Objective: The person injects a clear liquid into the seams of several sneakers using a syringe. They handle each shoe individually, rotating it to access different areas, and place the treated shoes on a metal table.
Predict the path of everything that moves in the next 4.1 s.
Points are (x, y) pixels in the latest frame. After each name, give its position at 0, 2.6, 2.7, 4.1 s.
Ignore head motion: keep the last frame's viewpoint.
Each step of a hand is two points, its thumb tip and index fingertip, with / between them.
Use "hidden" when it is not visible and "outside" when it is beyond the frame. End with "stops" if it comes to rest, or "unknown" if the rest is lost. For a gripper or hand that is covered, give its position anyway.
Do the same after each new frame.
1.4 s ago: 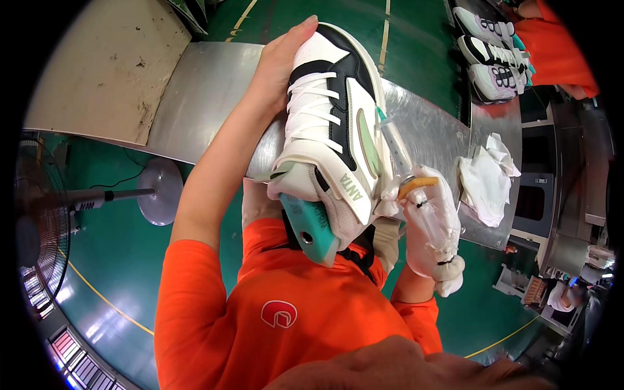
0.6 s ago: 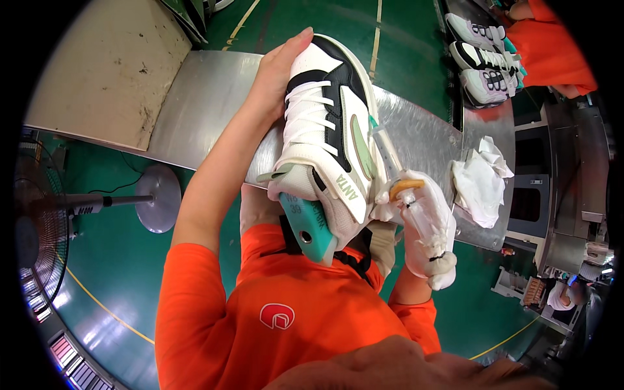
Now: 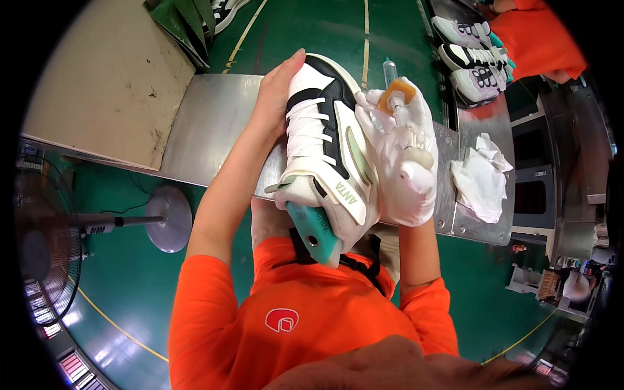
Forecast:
black and white high-top sneaker: (325, 154) outside stops
black and white high-top sneaker: (473, 58) (473, 58) (473, 58) (274, 107)
clear syringe with teal tip: (398, 96) (458, 219) (458, 219) (459, 186)
left hand: (301, 53)/(313, 64) (348, 9)/(331, 10) (369, 12)/(352, 12) (229, 152)/(244, 154)
right hand: (400, 158)/(398, 84) (433, 225)/(447, 227) (431, 225)/(447, 227) (430, 201)/(476, 183)

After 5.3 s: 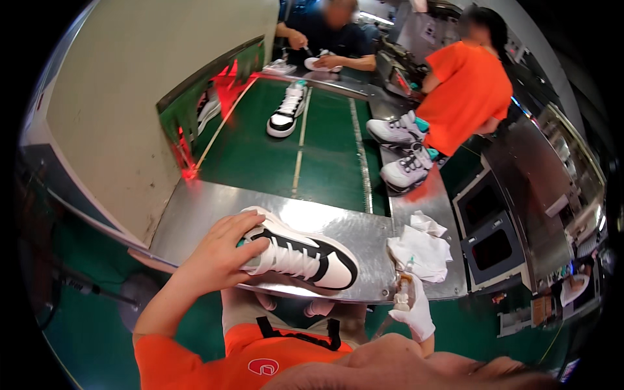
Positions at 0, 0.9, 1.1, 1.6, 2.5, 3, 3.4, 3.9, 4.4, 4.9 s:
black and white high-top sneaker: (295, 255) (255, 256) (251, 256) (250, 257) (259, 256) (264, 257) (278, 259) (305, 254) (318, 239) (326, 245)
clear syringe with teal tip: (403, 285) (320, 254) (315, 252) (310, 251) (325, 253) (355, 268) (370, 270) (384, 280) (375, 273) (357, 271)
left hand: (255, 268)/(262, 242) (247, 289)/(253, 280) (247, 287)/(254, 279) (248, 286)/(256, 279) (248, 289)/(253, 283) (242, 289)/(252, 280) (245, 290)/(249, 277) (241, 281)/(255, 247) (256, 244)/(274, 211) (286, 291)/(275, 244)
right hand: (387, 315)/(404, 272) (340, 255)/(319, 247) (324, 247)/(308, 247) (332, 230)/(302, 250) (387, 234)/(331, 240) (436, 249)/(384, 247) (427, 272)/(373, 268) (420, 287)/(386, 275) (423, 278)/(376, 272) (368, 282)/(355, 270)

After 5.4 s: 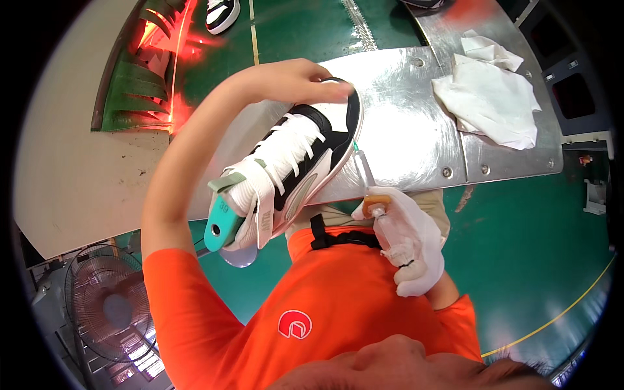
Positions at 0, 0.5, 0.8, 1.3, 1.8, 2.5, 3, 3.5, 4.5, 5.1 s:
black and white high-top sneaker: (291, 164) (278, 138) (299, 151) (312, 159) (313, 160) (310, 160) (295, 169) (277, 171) (277, 189) (299, 194)
clear syringe with teal tip: (371, 187) (359, 160) (286, 113) (338, 129) (344, 133) (383, 156) (395, 182) (405, 185) (392, 172) (372, 190)
left hand: (340, 93)/(322, 84) (173, 69)/(199, 40) (200, 93)/(224, 87) (210, 95)/(232, 91) (211, 96)/(233, 93) (208, 96)/(229, 93) (206, 100)/(228, 98) (207, 105)/(224, 110) (245, 261)/(263, 253) (305, 281)/(327, 249)
right hand: (389, 279)/(367, 195) (392, 202)/(355, 149) (364, 153)/(316, 85) (374, 141)/(343, 132) (372, 145)/(352, 134) (458, 155)/(407, 137) (461, 205)/(406, 174) (438, 209)/(399, 185) (448, 236)/(386, 174) (390, 227)/(361, 185)

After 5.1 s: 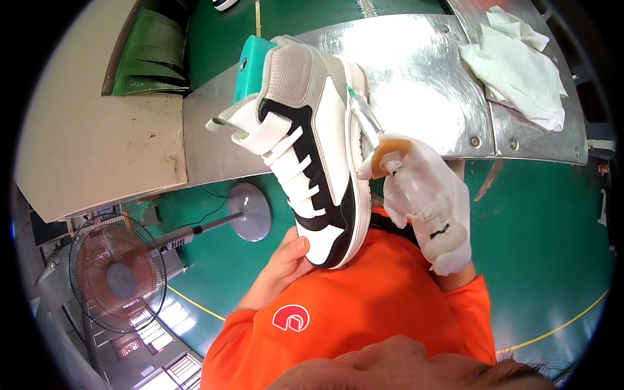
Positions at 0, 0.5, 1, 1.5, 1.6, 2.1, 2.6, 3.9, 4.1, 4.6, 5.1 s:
black and white high-top sneaker: (307, 151) (322, 145) (334, 117) (309, 62) (299, 31) outside stops
white and lilac sneaker: outside outside outside outside outside outside outside (352, 132) (352, 132) (351, 128) (348, 128)
clear syringe with teal tip: (380, 141) (382, 162) (446, 108) outside (480, 28) (509, 87) (512, 88) (538, 104) (538, 106) (476, 102) (437, 97)
left hand: (302, 240)/(332, 212) (310, 231)/(346, 200) (296, 191)/(348, 183) (253, 106)/(297, 103) (249, 61)/(280, 62) outside unknown
right hand: (397, 183)/(370, 138) (398, 207)/(371, 155) (432, 178)/(439, 98) (417, 27)/outside (436, 59)/(479, 16) (462, 117)/(512, 84) (476, 87)/(501, 92) (528, 152)/(534, 94) (532, 152)/(538, 95) (582, 152)/(500, 96) (556, 119)/(442, 84)

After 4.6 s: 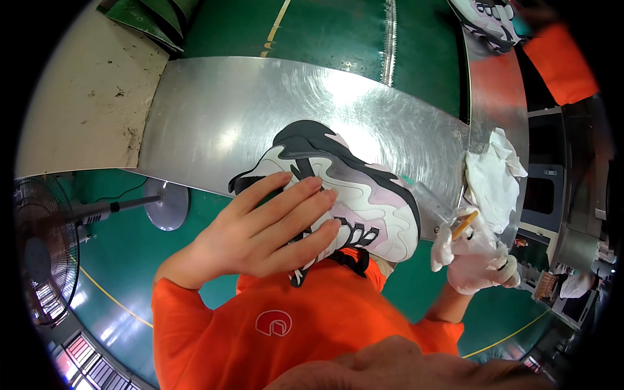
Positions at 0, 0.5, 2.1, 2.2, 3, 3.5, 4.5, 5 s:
white and lilac sneaker: (336, 193) (333, 191) (347, 183) (347, 182) (343, 182) (346, 182) (349, 184) (356, 189)
clear syringe with teal tip: (450, 216) (427, 205) (452, 207) (449, 204) (433, 198) (442, 204) (456, 236) (459, 252)
left hand: (308, 228)/(328, 224) (310, 225)/(331, 223) (318, 199)/(332, 203) (319, 200)/(333, 203) (320, 202)/(335, 201) (319, 203)/(333, 204) (318, 195)/(340, 192) (315, 205)/(337, 200)
right hand: (511, 276)/(472, 223) (504, 257)/(437, 198) (498, 252)/(457, 200) (494, 247)/(451, 198) (477, 233)/(438, 196) (500, 245)/(455, 201) (506, 279)/(460, 230) (498, 292)/(459, 245)

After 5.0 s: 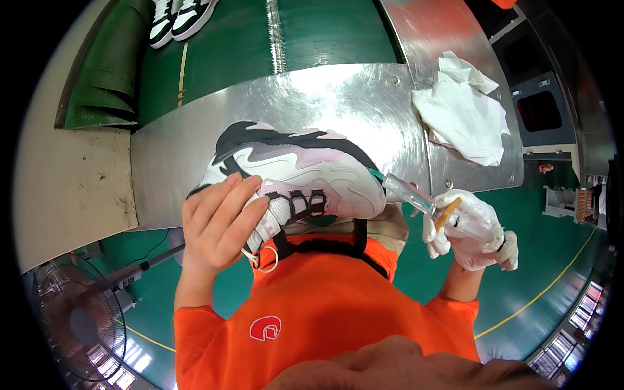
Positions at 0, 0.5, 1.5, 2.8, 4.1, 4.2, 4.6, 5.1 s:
white and lilac sneaker: (293, 180) (302, 182) (302, 182) (313, 152) (304, 167) (307, 166) stops
clear syringe with teal tip: (429, 206) (435, 211) (426, 229) (388, 214) (463, 169) (459, 184) (425, 210) (424, 209)
left hand: (250, 210)/(261, 198) (266, 228)/(266, 215) (280, 225)/(271, 208) (271, 178)/(270, 127) (262, 200)/(259, 169) (266, 198)/(261, 164) (263, 196)/(260, 162) (269, 198)/(259, 163)
right hand: (494, 242)/(432, 198) (470, 245)/(444, 208) (469, 303)/(421, 218) (385, 284)/(389, 228) (443, 216)/(463, 160) (460, 238)/(457, 174) (447, 228)/(422, 206) (452, 257)/(422, 203)

